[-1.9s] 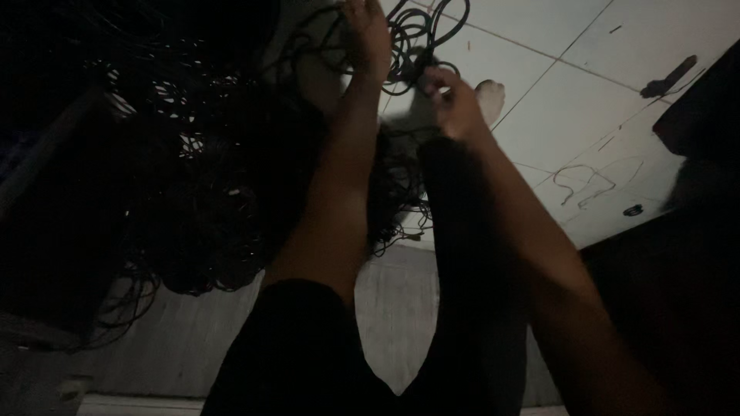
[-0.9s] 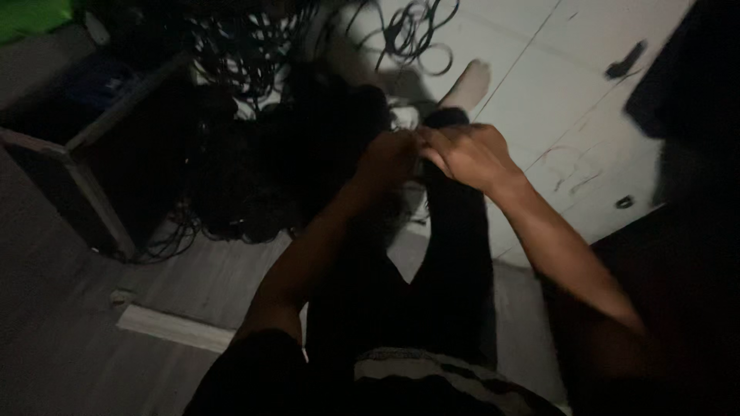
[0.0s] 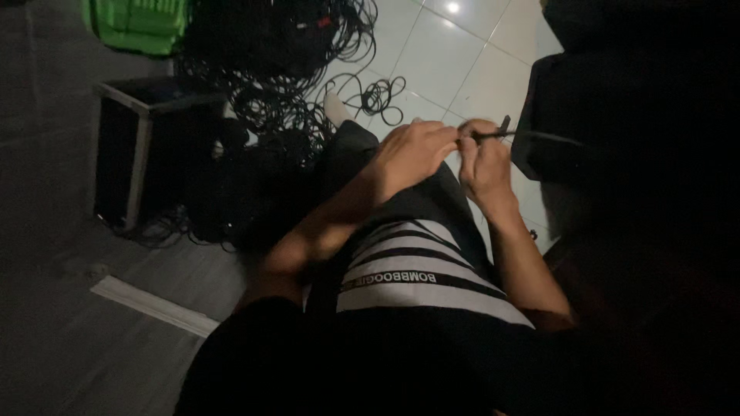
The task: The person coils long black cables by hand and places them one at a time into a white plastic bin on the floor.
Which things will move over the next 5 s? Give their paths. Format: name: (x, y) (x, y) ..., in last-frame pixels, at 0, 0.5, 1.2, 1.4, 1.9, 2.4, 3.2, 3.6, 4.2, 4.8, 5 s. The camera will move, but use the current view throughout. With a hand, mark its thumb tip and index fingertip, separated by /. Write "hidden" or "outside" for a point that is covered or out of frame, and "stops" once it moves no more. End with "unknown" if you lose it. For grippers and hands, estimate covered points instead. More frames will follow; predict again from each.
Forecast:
long black cable: (465, 136) (484, 75) outside (505, 36) (590, 15) outside outside outside outside outside outside
left hand: (454, 145)/(456, 138) (389, 123)/(390, 123) (475, 83)/(468, 93) (481, 65)/(474, 76) (534, 73)/(528, 73) outside outside outside outside outside outside
right hand: (461, 138)/(459, 136) (640, 51)/(626, 71) (544, 72)/(540, 96) (559, 81)/(564, 93) (571, 51)/(618, 45) outside outside outside outside outside outside

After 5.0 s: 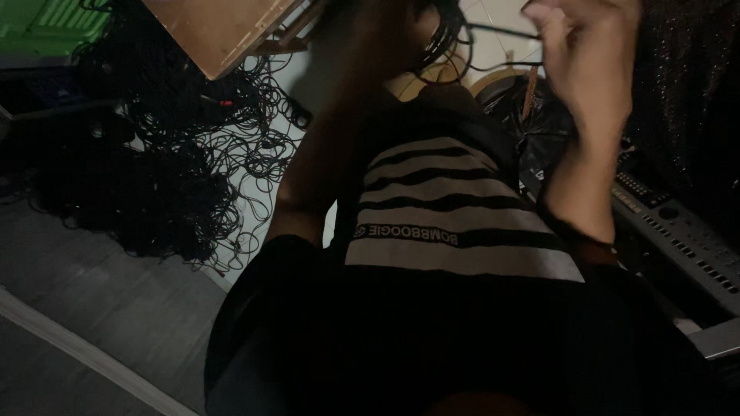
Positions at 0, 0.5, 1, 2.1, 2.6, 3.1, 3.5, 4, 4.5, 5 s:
long black cable: (445, 40) (447, 31) (477, 30) (451, 50) (449, 47) (465, 52) (470, 49) (475, 56) (455, 58) (462, 29)
left hand: (437, 18)/outside (425, 11)/outside (474, 46)/(494, 31) (454, 104)/(447, 98) (462, 90)/(458, 87) (425, 55)/(417, 71) (444, 76)/(436, 92) (407, 80)/(411, 62) (395, 77)/(403, 73) (464, 86)/(459, 78)
right hand: (538, 17)/(534, 14) (506, 32)/(508, 36) (490, 44)/(485, 39) (490, 64)/(495, 79) (495, 41)/(503, 73) (521, 14)/(519, 49) (530, 8)/(525, 45) (549, 2)/(542, 41) (482, 36)/(489, 65) (496, 12)/(495, 45)

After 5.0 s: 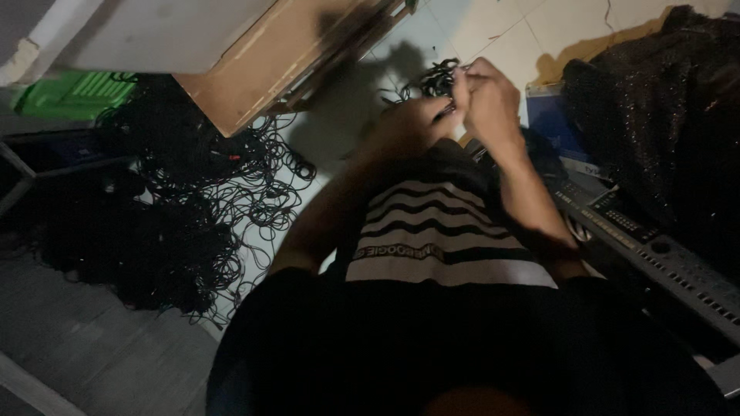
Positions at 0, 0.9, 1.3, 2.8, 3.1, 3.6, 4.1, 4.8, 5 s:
long black cable: (435, 83) (454, 96) (485, 77) (477, 111) (482, 102) (470, 78) (463, 73) (475, 105) (494, 86)
left hand: (441, 129)/(436, 123) (352, 66)/(351, 50) (344, 80)/(343, 78) (471, 87)/(469, 90) (483, 83)/(481, 83) (442, 81)/(445, 79) (411, 92)/(410, 100) (459, 136)/(454, 141) (436, 128)/(434, 128)
right hand: (461, 69)/(464, 95) (535, 104)/(558, 121) (606, 85)/(625, 97) (589, 106)/(579, 117) (522, 113)/(527, 66) (520, 65)/(511, 64) (520, 54)/(520, 69) (557, 80)/(557, 102) (564, 66)/(568, 97)

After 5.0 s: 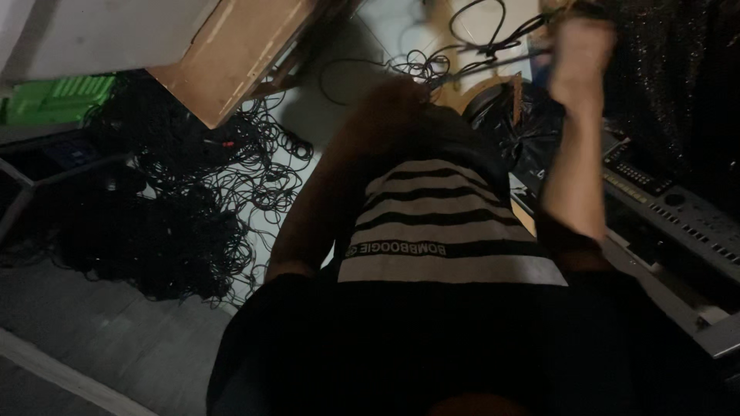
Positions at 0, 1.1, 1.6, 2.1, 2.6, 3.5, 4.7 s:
long black cable: (483, 49) (427, 81) (432, 72) (418, 71) (425, 73) (435, 77) (428, 62)
left hand: (421, 102)/(419, 102) (423, 140)/(433, 112) (441, 97)/(431, 89) (368, 75)/(370, 78) (400, 91)/(398, 81) (385, 73)/(381, 66) (347, 89)/(346, 83)
right hand: (562, 17)/(568, 53) (492, 67)/(492, 90) (469, 63)/(480, 81) (426, 82)/(432, 72) (441, 81)/(447, 90) (455, 56)/(460, 76) (468, 40)/(466, 63)

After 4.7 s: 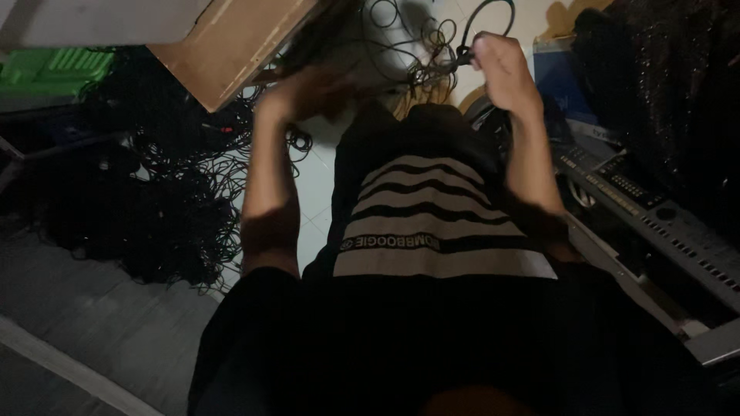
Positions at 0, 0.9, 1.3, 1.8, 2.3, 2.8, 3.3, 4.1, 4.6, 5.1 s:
long black cable: (445, 60) (446, 39) (454, 44) (470, 39) (486, 42) (478, 42) (475, 41) (480, 34) (449, 43) (466, 41)
left hand: (361, 81)/(360, 75) (453, 64)/(458, 54) (463, 84)/(449, 72) (432, 56)/(426, 56) (440, 49)/(442, 56) (440, 88)/(439, 81) (454, 79)/(454, 76) (449, 73)/(449, 71) (433, 73)/(434, 68) (412, 62)/(412, 55)
right hand: (487, 41)/(482, 65) (484, 56)/(487, 52) (453, 74)/(458, 62) (464, 43)/(462, 48) (492, 40)/(489, 33) (477, 54)/(477, 54) (485, 53)/(480, 57) (500, 35)/(497, 42) (478, 35)/(475, 44) (481, 34)/(479, 44)

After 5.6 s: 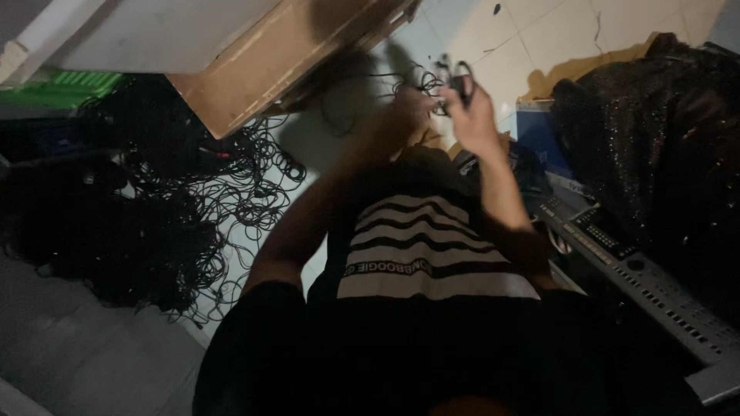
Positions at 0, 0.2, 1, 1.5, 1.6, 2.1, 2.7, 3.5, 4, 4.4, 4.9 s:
long black cable: (445, 86) (441, 85) (446, 79) (470, 88) (458, 83) (459, 83) (468, 87) (461, 96) (452, 92) (434, 91) (468, 93)
left hand: (417, 105)/(417, 98) (401, 99)/(399, 91) (424, 100)/(422, 89) (404, 96)/(401, 83) (407, 100)/(404, 88) (433, 114)/(430, 101) (438, 106)/(433, 111) (370, 92)/(379, 89) (391, 111)/(404, 103) (277, 100)/(291, 95) (334, 133)/(337, 132)
right hand: (461, 91)/(458, 93) (467, 87)/(465, 92) (470, 81)/(466, 87) (494, 75)/(488, 80) (489, 77)/(485, 72) (479, 84)/(474, 92) (487, 81)/(472, 73) (480, 91)/(467, 86) (472, 93)/(457, 87) (470, 89)/(462, 82) (532, 81)/(509, 84)

